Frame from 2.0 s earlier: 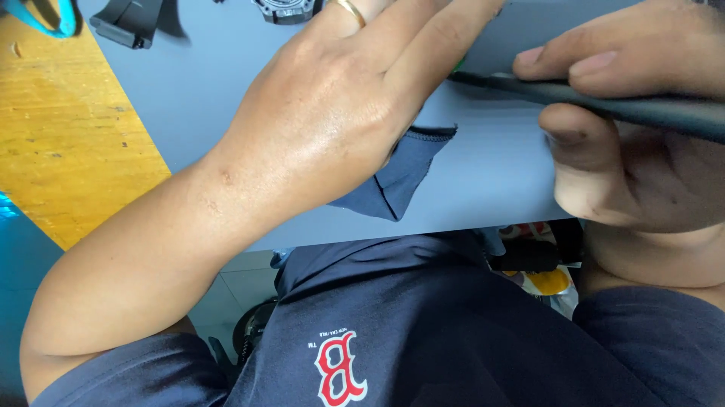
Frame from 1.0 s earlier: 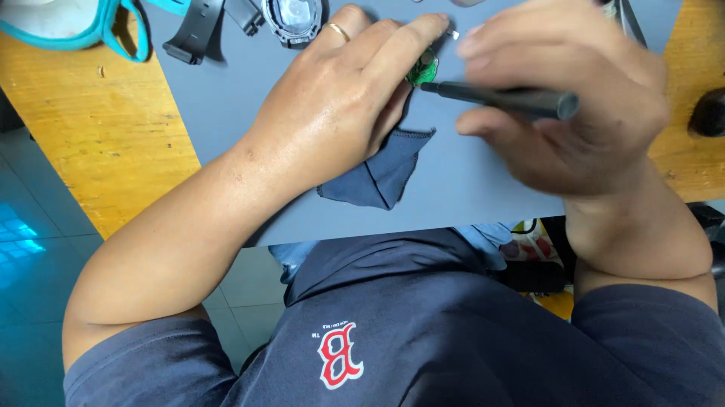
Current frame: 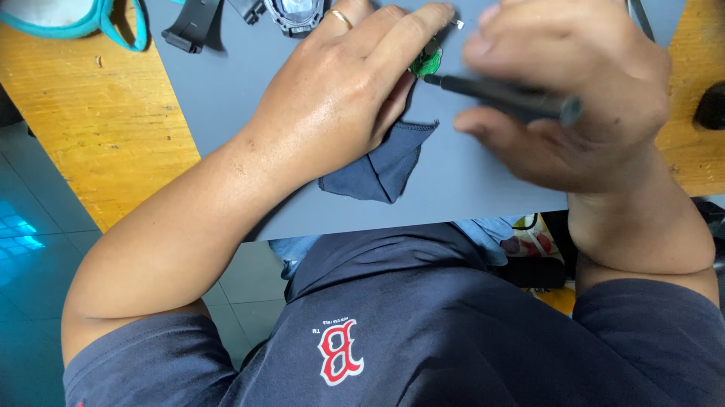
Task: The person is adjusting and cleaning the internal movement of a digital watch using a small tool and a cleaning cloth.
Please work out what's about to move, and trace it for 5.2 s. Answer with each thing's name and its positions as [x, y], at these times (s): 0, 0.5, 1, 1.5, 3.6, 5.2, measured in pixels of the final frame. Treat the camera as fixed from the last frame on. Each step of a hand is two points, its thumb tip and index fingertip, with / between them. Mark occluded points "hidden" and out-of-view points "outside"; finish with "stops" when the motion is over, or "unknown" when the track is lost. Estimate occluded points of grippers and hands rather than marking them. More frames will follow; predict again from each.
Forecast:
black precision screwdriver: [504, 96] [495, 95] [506, 85] [503, 75] [542, 36] [532, 57]
left hand: [398, 71]/[445, 13] [399, 68]/[443, 11] [399, 69]/[443, 11] [398, 64]/[446, 9] [430, 71]/[414, 72] unknown
right hand: [466, 114]/[475, 54] [457, 113]/[468, 47] [457, 122]/[470, 65] [469, 100]/[479, 39] [510, 51]/[527, 26] [507, 60]/[520, 34]

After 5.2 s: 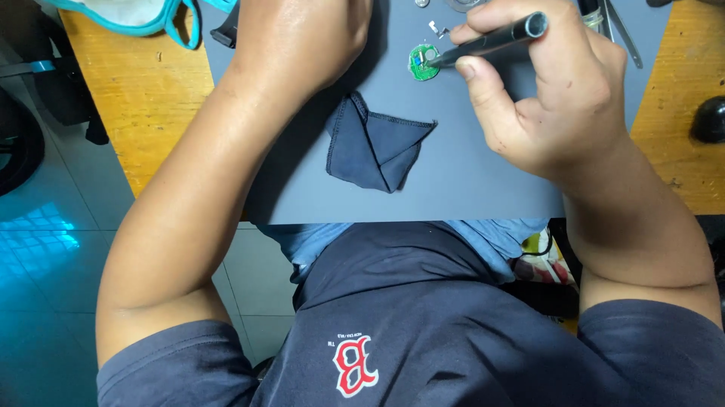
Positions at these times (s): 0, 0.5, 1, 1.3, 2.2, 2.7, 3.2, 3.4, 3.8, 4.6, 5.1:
black precision screwdriver: [489, 43] [492, 40] [541, 24] [538, 19] [509, 27] [508, 27] [506, 27] [506, 27] [515, 16] [489, 32] [498, 29]
right hand: [471, 47]/[477, 23] [470, 42]/[481, 17] [510, 37]/[520, 14] [495, 36]/[524, 4] [477, 32]/[508, 4] [474, 37]/[506, 5] [475, 37]/[504, 5] [475, 38]/[501, 6] [477, 23]/outside [456, 42]/[460, 12] [450, 59]/[468, 9]

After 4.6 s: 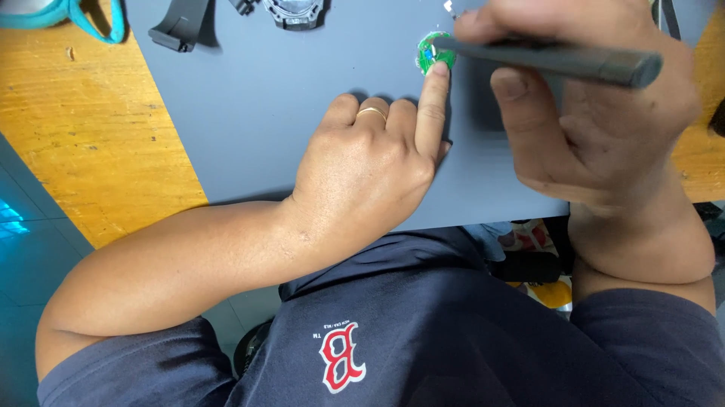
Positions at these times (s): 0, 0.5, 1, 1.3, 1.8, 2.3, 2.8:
black precision screwdriver: [547, 57] [557, 51] [560, 49] [574, 22] [573, 32] [564, 38] [579, 35]
right hand: [500, 71]/[502, 19] [488, 92]/[509, 11] [504, 78]/[506, 9] [538, 35]/[503, 10] [524, 55]/outside [503, 71]/outside [515, 47]/[505, 21]

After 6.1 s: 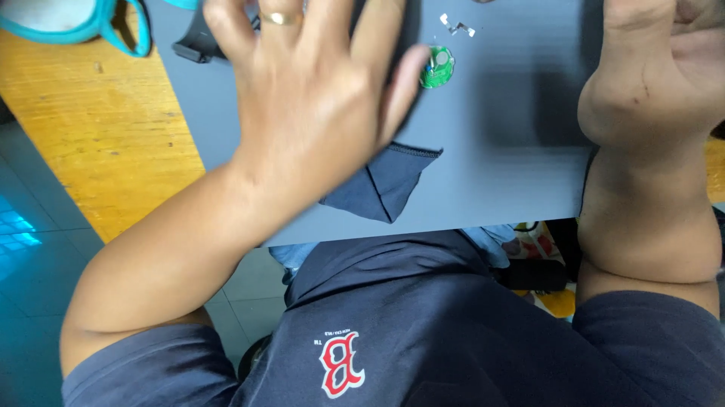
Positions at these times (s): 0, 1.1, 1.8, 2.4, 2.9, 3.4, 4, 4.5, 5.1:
black precision screwdriver: hidden [552, 67] [545, 64] [531, 90] [519, 86] [513, 88] [509, 84] [522, 62] [520, 64]
left hand: [426, 50]/outside [445, 137]/[440, 70] [444, 138]/[438, 72] [442, 139]/[431, 80] [440, 143]/[431, 83] [446, 142]/[435, 79] [445, 143]/[432, 80] [446, 145]/[437, 74] [445, 145]/[434, 79]

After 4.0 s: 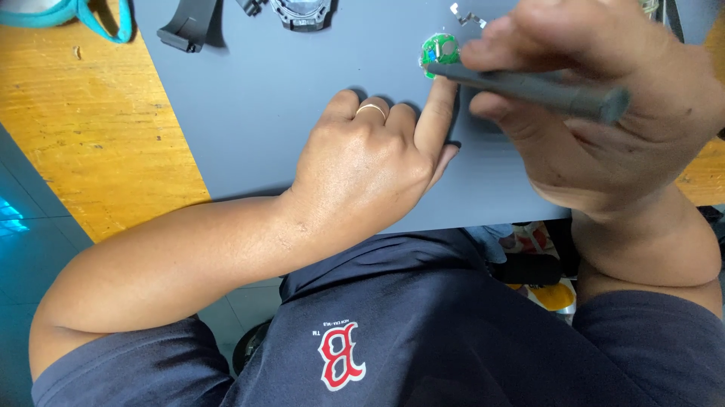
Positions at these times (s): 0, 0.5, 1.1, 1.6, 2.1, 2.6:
black precision screwdriver: [529, 88] [546, 65] [544, 68] [552, 70] [549, 79] [567, 60]
right hand: [480, 97]/[505, 38] [497, 77]/[517, 12] [490, 109]/[497, 18] [488, 88]/[511, 24] [486, 92]/[512, 33] [497, 80]/[519, 19]

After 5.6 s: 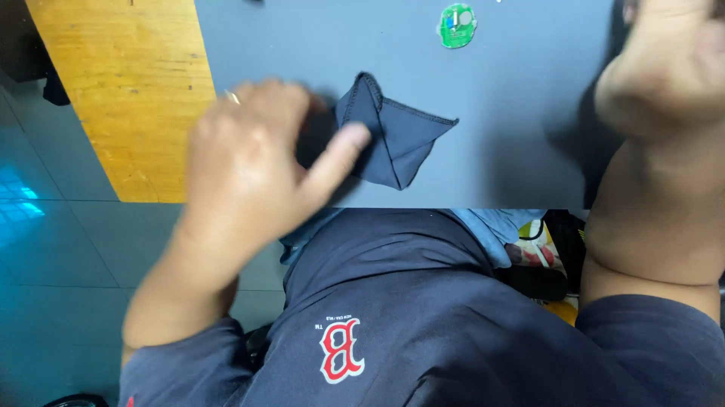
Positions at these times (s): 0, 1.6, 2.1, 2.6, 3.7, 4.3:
black precision screwdriver: hidden hidden hidden hidden [567, 16] outside
dark navy cleaning cloth: [391, 133] [291, 115] [287, 114] [346, 106] [284, 23] [284, 23]
round green watch circuit board: [457, 26] [457, 26] [457, 26] [457, 26] [469, 33] [470, 98]
left hand: [362, 132]/[309, 118] [222, 76]/[235, 31] [212, 27]/[221, 0] [315, 85]/[314, 3] [472, 34]/outside [383, 76]/[295, 78]

